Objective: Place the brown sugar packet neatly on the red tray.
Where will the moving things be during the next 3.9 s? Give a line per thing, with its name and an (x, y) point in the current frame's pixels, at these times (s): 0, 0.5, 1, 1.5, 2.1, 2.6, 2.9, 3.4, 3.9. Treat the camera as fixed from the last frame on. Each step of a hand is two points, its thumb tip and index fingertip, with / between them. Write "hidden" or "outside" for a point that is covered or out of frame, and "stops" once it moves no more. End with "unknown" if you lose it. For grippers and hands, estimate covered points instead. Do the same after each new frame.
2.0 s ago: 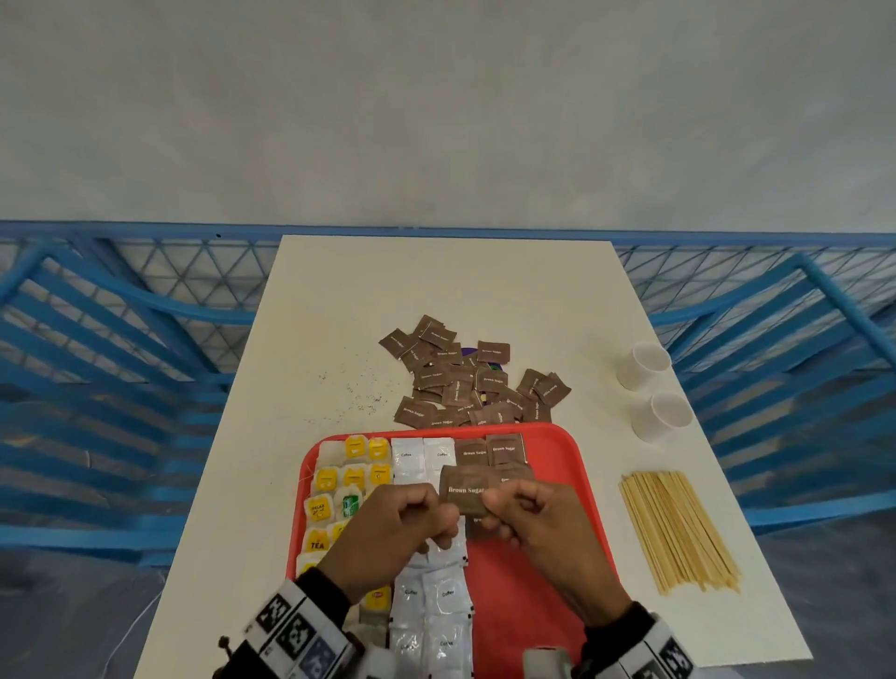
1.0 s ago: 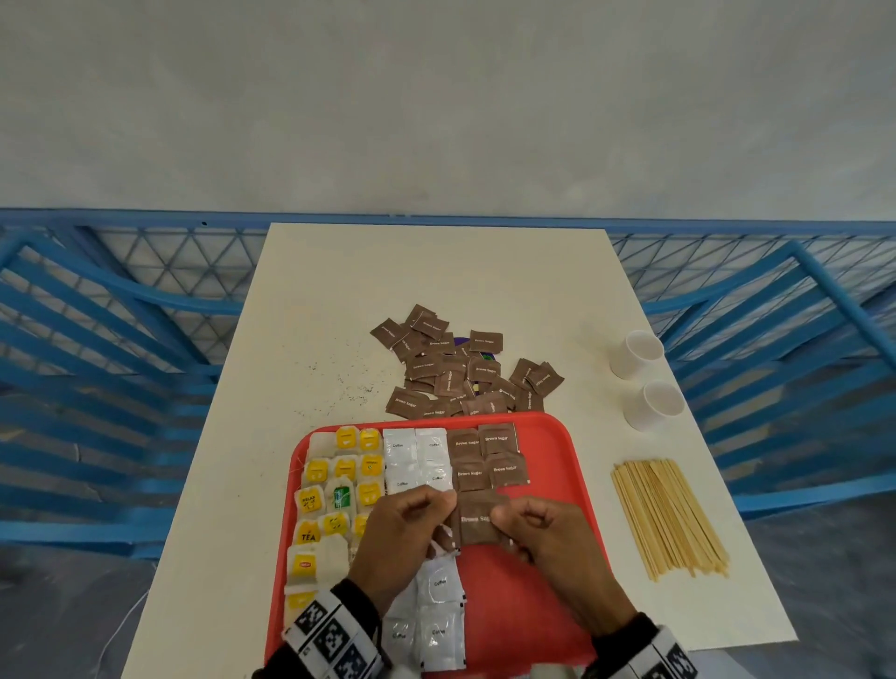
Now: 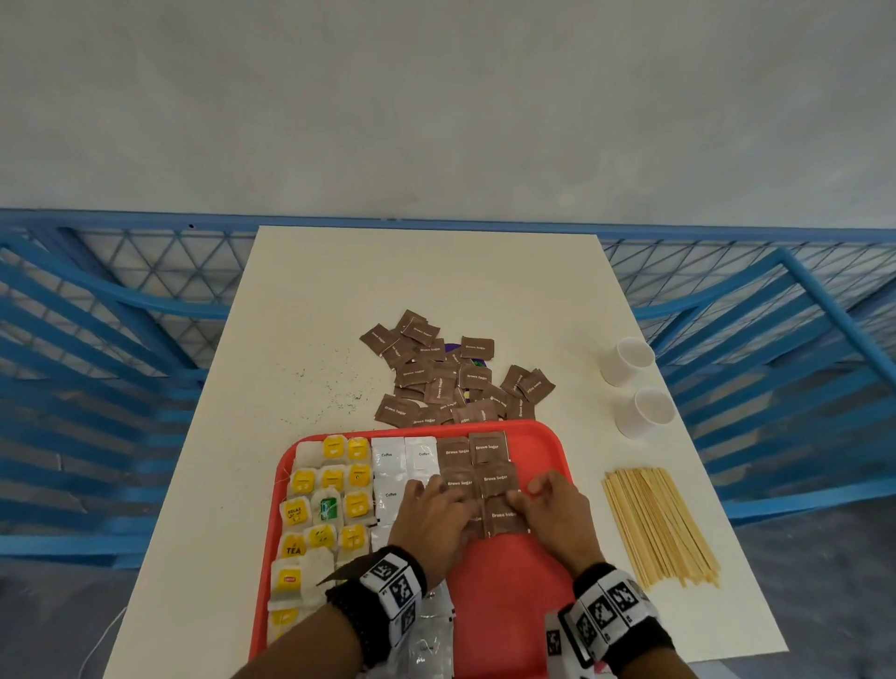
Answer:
brown sugar packet: hidden hidden hidden hidden (416, 371) (443, 421) (438, 485) (456, 479) (471, 516)
left hand: (476, 519)/(484, 502) (369, 414)/(368, 422) (411, 381)/(419, 372) (415, 370)/(419, 366) (402, 366)/(413, 351) (416, 391)/(425, 391) (428, 425)/(470, 452) (437, 471)/(439, 491) (451, 519)/(447, 538)
right hand: (512, 495)/(530, 497) (460, 390)/(466, 396) (436, 393)/(443, 385) (469, 371)/(481, 372) (421, 364)/(421, 366) (445, 412)/(449, 398) (431, 467)/(438, 462) (478, 462)/(470, 472) (489, 507)/(489, 499)

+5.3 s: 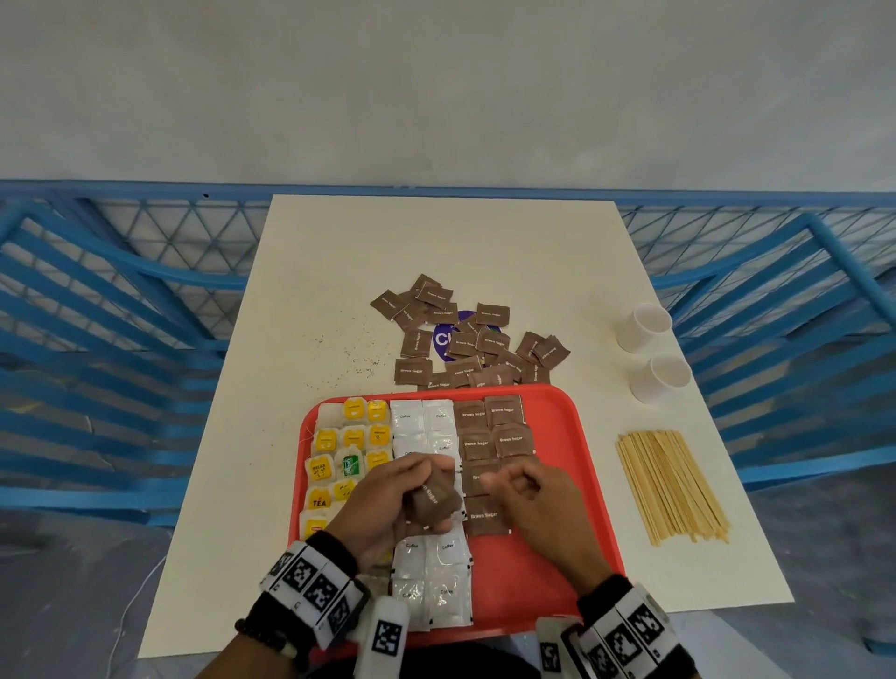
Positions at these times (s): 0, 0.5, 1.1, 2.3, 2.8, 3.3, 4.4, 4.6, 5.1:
brown sugar packet: (434, 497) (484, 480) (503, 466) (525, 511) stops
brown sugar packet: hidden hidden hidden hidden (480, 480) (485, 472) (496, 446) (498, 458) (508, 553)
brown sugar packet: hidden hidden hidden hidden (463, 506) (463, 486) (493, 481) (490, 496) (443, 516)
left hand: (431, 467)/(456, 469) (480, 468)/(483, 472) (494, 475)/(486, 492) (468, 557)/(496, 528) (474, 477)/(486, 434) (465, 455)/(453, 461) (482, 457)/(475, 465) (477, 471)/(477, 479) (432, 501)/(431, 507)
right hand: (481, 480)/(497, 494) (503, 450)/(506, 472) (506, 486)/(506, 470) (540, 503)/(552, 516) (498, 467)/(500, 463) (494, 444)/(488, 453) (517, 429)/(522, 442) (521, 444)/(510, 452) (518, 553)/(523, 558)

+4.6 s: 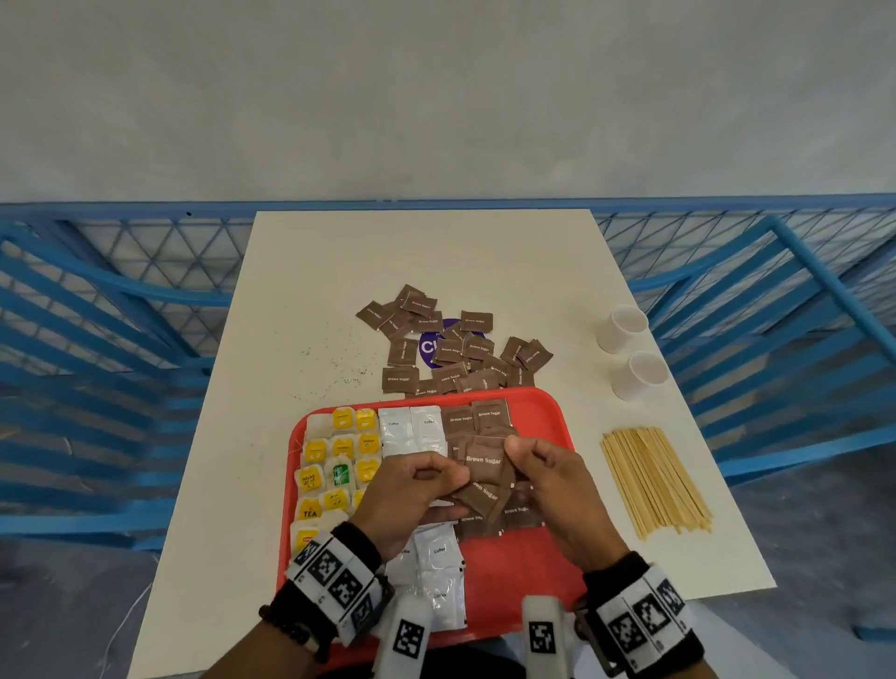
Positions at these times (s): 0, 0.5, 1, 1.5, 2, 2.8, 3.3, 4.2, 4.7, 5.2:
brown sugar packet: (484, 459) (499, 554) (490, 561) stops
brown sugar packet: (477, 497) (433, 520) (428, 523) (433, 520) (475, 504) (528, 550) stops
left hand: (464, 473)/(465, 480) (422, 505)/(421, 511) (418, 510)/(418, 515) (419, 519)/(419, 513) (454, 509)/(450, 499) (499, 567)/(487, 545) (500, 555)/(493, 543) (415, 378)/(413, 378) (427, 390)/(415, 376) (393, 368)/(381, 365)
right hand: (505, 443)/(495, 452) (508, 553)/(513, 558) (503, 554)/(517, 572) (501, 539)/(520, 564) (484, 496)/(495, 504) (548, 553)/(554, 561) (537, 542)/(562, 551) (473, 383)/(476, 372) (455, 357)/(456, 345) (434, 384)/(434, 350)

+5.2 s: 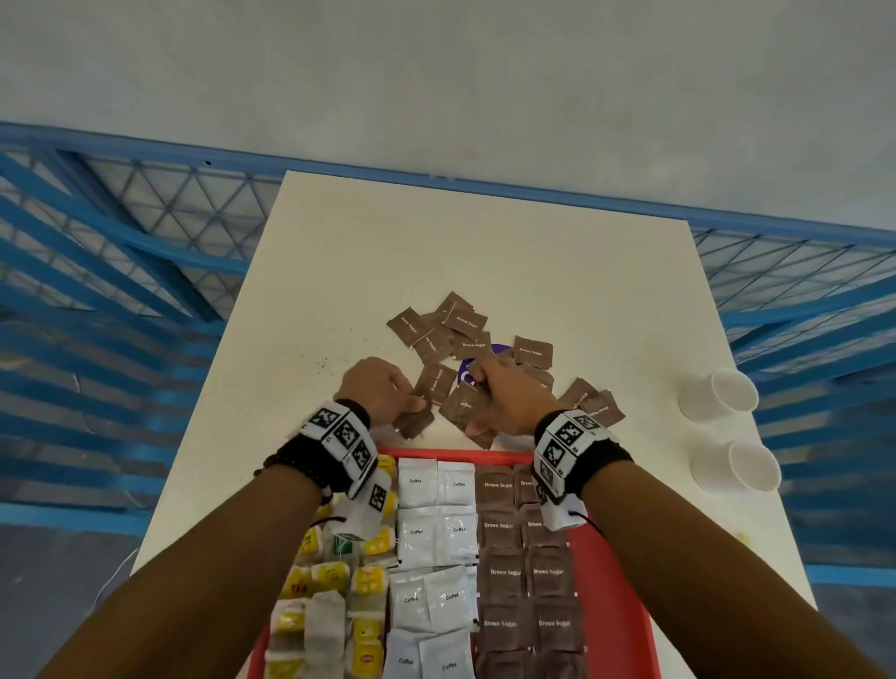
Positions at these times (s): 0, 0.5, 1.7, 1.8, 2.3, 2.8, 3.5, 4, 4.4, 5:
brown sugar packet: (463, 406) (469, 404) (496, 497) (518, 500) (526, 607) outside outside stops
brown sugar packet: hidden hidden hidden hidden hidden hidden hidden outside outside (579, 664)
bunch of brown sugar packets: (413, 419) (411, 402) (443, 478) (453, 511) (458, 627) outside outside outside outside (472, 657)
left hand: (424, 406)/(410, 402) (424, 425)/(405, 401) (457, 464)/(467, 443) (477, 497)/(484, 481) (509, 629)/(484, 633) outside outside (479, 638)/(507, 660) (513, 652)/outside (529, 648)/(521, 660)
right hand: (471, 433)/(477, 387) (472, 427)/(471, 406) (501, 492)/(513, 439) (532, 498)/(539, 464) (544, 601)/(539, 603) outside outside outside (556, 652)/(553, 678) (590, 652)/(586, 671)

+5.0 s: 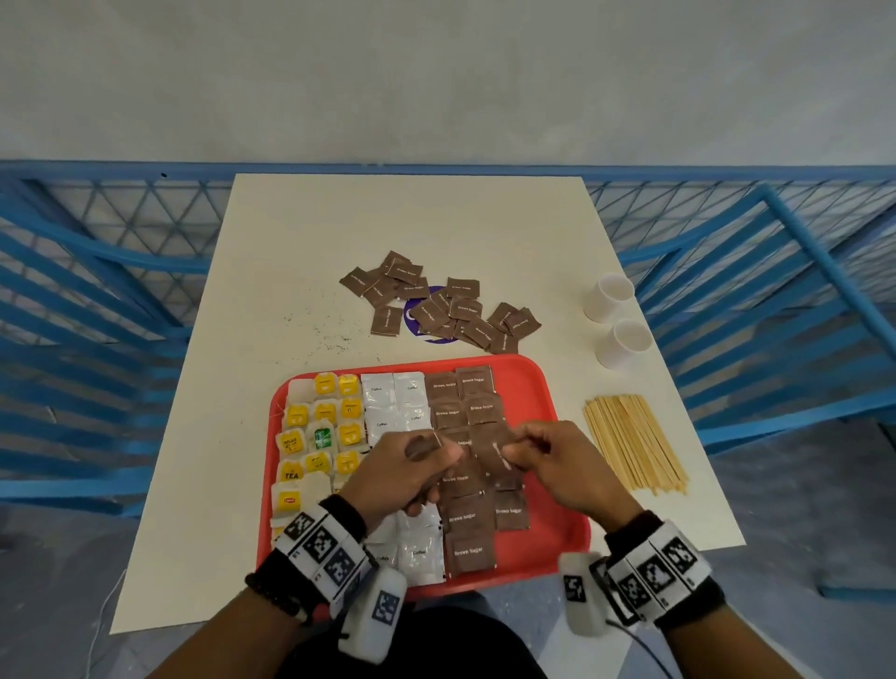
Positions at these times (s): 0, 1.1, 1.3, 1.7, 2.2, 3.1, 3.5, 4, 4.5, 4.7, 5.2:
brown sugar packet: (496, 452) (515, 540) stops
brown sugar packet: hidden (437, 469) (440, 464) (447, 440) (452, 439) (445, 383) (443, 382) (441, 378) stops
brown sugar packet: hidden hidden hidden hidden hidden hidden hidden (351, 402) (416, 412) (420, 406) (437, 382)
bunch of brown sugar packets: (421, 463) (420, 500) (420, 490) (399, 459) (389, 451) (348, 449) (348, 452) (363, 442) (413, 444) (413, 439) (385, 402)
left hand: (460, 448)/(458, 462) (431, 408)/(473, 467) (445, 417)/(460, 463) (438, 435)/(428, 464) (429, 430)/(424, 455) (375, 428)/(384, 445) (370, 412)/(384, 437) (349, 372)/(404, 401) (423, 377)/(460, 408) (416, 375)/(455, 400) (416, 372)/(428, 397)
right hand: (507, 451)/(502, 458) (441, 454)/(450, 445) (444, 439)/(456, 443) (464, 413)/(457, 430) (471, 414)/(461, 428) (458, 378)/(462, 384) (455, 375)/(469, 380) (421, 375)/(425, 381) (419, 447)/(426, 427) (423, 437)/(435, 417) (429, 410)/(443, 401)

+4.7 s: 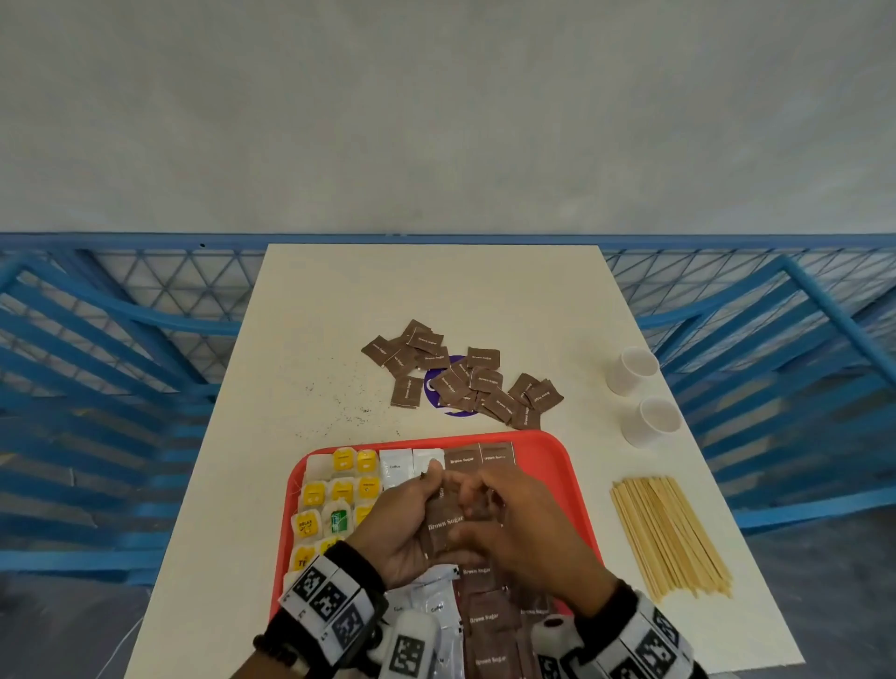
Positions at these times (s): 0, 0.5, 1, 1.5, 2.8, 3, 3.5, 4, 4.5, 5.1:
brown sugar packet: (447, 517) (466, 496) (460, 491) (472, 505) (496, 454) stops
brown sugar packet: hidden hidden hidden hidden hidden hidden (448, 498) (458, 491) (474, 496) (478, 549)
bunch of brown sugar packets: (434, 535) (407, 496) (403, 475) (414, 484) (449, 464) (454, 462) (442, 535) (435, 506) (421, 507) (428, 559)
left hand: (438, 462)/(478, 491) (440, 466)/(451, 489) (441, 469)/(440, 488) (453, 483)/(447, 502) (455, 490)/(455, 485) (477, 454)/(475, 456) (485, 515)/(501, 470) (466, 504)/(475, 487) (447, 483)/(457, 472) (453, 540)/(459, 550)
right hand: (446, 538)/(459, 515) (453, 509)/(468, 499) (477, 475)/(481, 492) (497, 475)/(496, 505) (504, 452)/(522, 446) (504, 439)/(519, 438) (465, 493)/(466, 505) (473, 497)/(472, 493) (488, 493)/(487, 496) (483, 550)/(491, 562)

